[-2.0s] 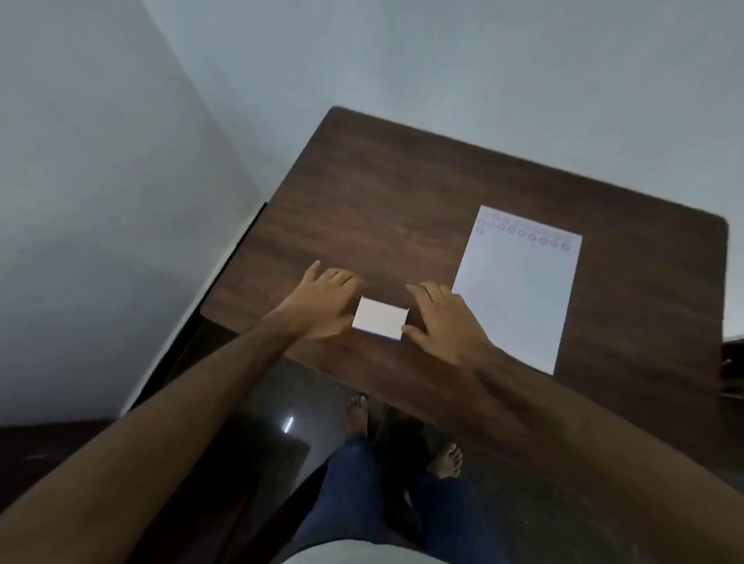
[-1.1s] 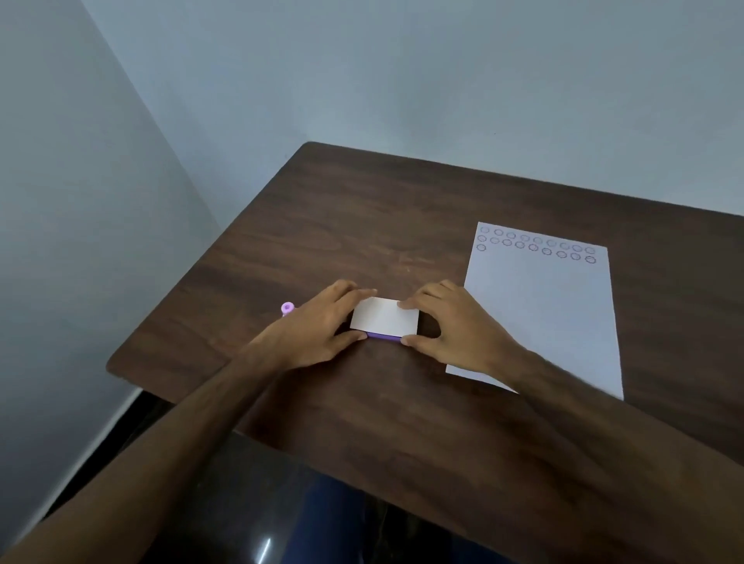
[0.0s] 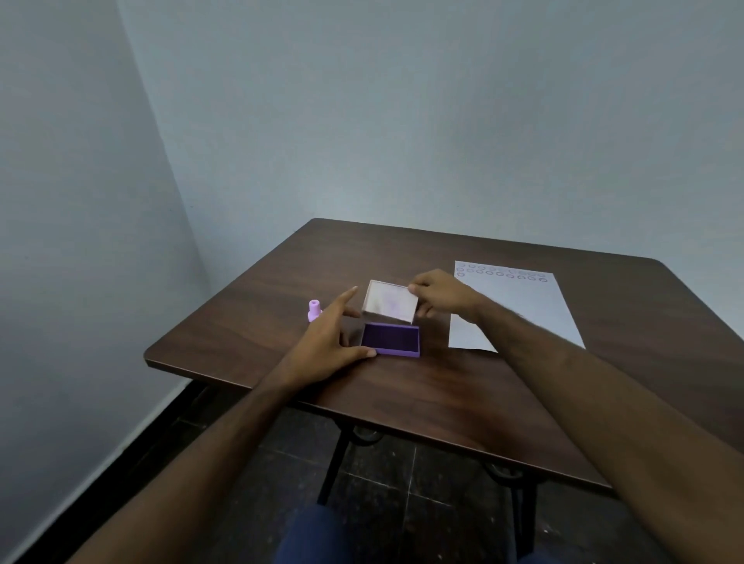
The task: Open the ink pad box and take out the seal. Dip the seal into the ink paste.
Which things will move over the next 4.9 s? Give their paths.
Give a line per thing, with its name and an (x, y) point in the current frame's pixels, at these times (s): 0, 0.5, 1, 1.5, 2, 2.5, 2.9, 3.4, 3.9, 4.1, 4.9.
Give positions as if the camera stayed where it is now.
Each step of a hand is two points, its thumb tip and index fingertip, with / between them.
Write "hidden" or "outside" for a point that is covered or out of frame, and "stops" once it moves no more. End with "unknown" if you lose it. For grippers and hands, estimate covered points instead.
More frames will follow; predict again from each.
white ink pad lid: (391, 301) (352, 306) stops
small pink stamp: (314, 308) (314, 308) (322, 309) (360, 266) (414, 304) (377, 338) (375, 341) (374, 342) (373, 341) (373, 342) (446, 278)
left hand: (375, 349)/(355, 286) (313, 320)/(301, 304) (324, 319)/(308, 317) (331, 322)/(318, 321) (381, 351)/(373, 301) (378, 358)/(370, 329) (377, 356)/(371, 329) (380, 357)/(368, 336) (378, 357)/(366, 336) (378, 357)/(364, 337) (383, 350)/(376, 322)
right hand: (414, 287)/(414, 300) (382, 286)/(384, 288) (315, 313)/(327, 308) (363, 265)/(358, 266) (416, 300)/(415, 302) (379, 335)/(378, 331) (373, 336)/(373, 335) (373, 341)/(374, 338) (372, 340)/(370, 338) (370, 340)/(368, 339) (443, 283)/(442, 277)

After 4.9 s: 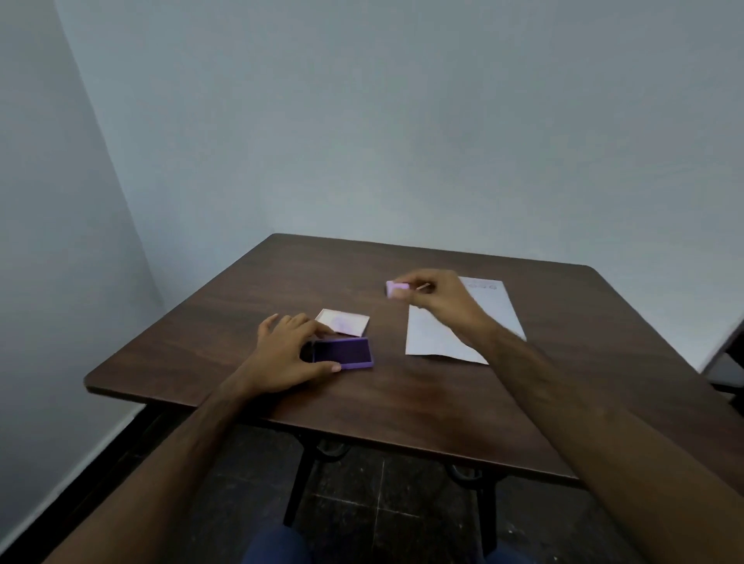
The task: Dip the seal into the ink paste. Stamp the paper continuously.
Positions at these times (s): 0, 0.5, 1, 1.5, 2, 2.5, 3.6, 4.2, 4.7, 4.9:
small pink stamp: (396, 288) (489, 294) (484, 298) (508, 342) (500, 347) (498, 344) (478, 350) (467, 379) stops
white paper sheet with stamp marks: (463, 319) (473, 320) (486, 341) (528, 373) (532, 388) stops
left hand: (338, 361)/(331, 335) (435, 336)/(431, 311) (494, 380)/(473, 358) (438, 362)/(445, 344) (450, 389)/(453, 369) stops
right hand: (392, 293)/(392, 287) (486, 297)/(484, 301) (482, 297)/(476, 301) (508, 343)/(501, 348) (503, 358)/(494, 346) (495, 357)/(491, 340) (481, 347)/(474, 350) (464, 378)/(463, 377) stops

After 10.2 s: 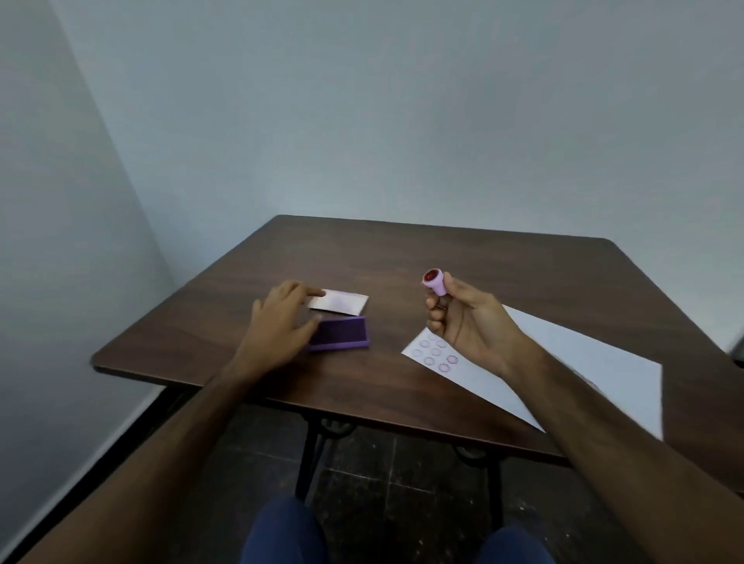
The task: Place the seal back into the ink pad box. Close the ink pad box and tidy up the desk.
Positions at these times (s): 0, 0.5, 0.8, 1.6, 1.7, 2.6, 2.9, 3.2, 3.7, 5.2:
white ink pad lid: (338, 302) (338, 302) (338, 302) (338, 302) (338, 302) (338, 302) (338, 302) (346, 303) (347, 288) (341, 309)
small pink stamp: (435, 281) (363, 284) (340, 289) (309, 298) (305, 297) (270, 301) stops
round pink stamp cap: (286, 316) (283, 314) (298, 305) (299, 302) (294, 301) (272, 309) stops
left hand: (319, 317)/(322, 296) (292, 312)/(284, 313) (306, 316)/(303, 298) (311, 313)/(303, 290) (308, 310)/(300, 289) (281, 303)/(273, 305) (283, 287)/(279, 272) (314, 284)/(321, 275) (321, 284)/(320, 269) (308, 312)/(310, 310)
right hand: (440, 277)/(423, 285) (368, 280)/(356, 287) (344, 286)/(338, 291) (305, 297)/(314, 294) (299, 297)/(310, 293) (343, 274)/(342, 285) (372, 281)/(369, 285) (380, 296)/(376, 299) (375, 295)/(373, 285) (375, 302)/(369, 307)

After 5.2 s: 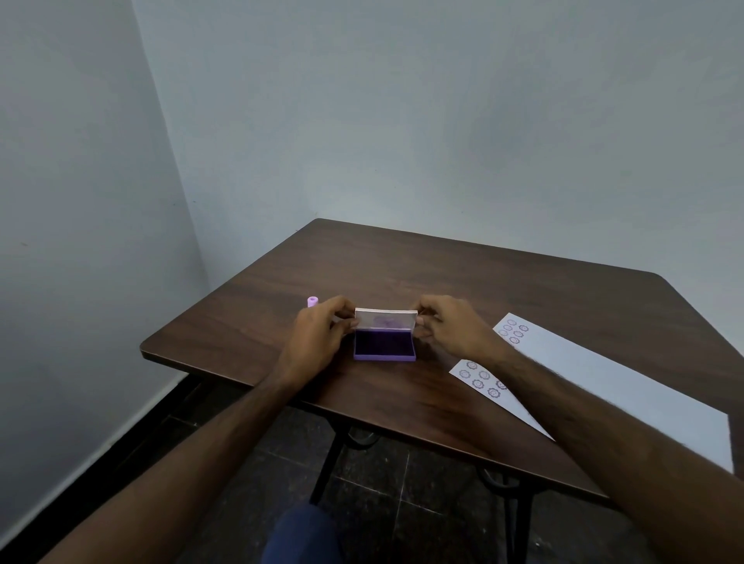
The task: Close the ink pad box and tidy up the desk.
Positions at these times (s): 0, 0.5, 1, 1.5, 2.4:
white ink pad lid: (386, 320) (386, 335) (383, 342) (361, 330) (370, 333)
purple ink pad base: (385, 344) (385, 344) (384, 355) (362, 343) (369, 346)
white paper sheet with stamp marks: (593, 390) (593, 390) (593, 390) (593, 390) (560, 395)
left hand: (352, 319)/(355, 317) (339, 336)/(357, 333) (364, 356)/(361, 339) (341, 342)/(337, 330) (560, 409)/(539, 385)
right hand: (420, 315)/(413, 320) (420, 344)/(409, 334) (414, 361)/(406, 334) (386, 345)/(384, 327) (571, 385)/(560, 356)

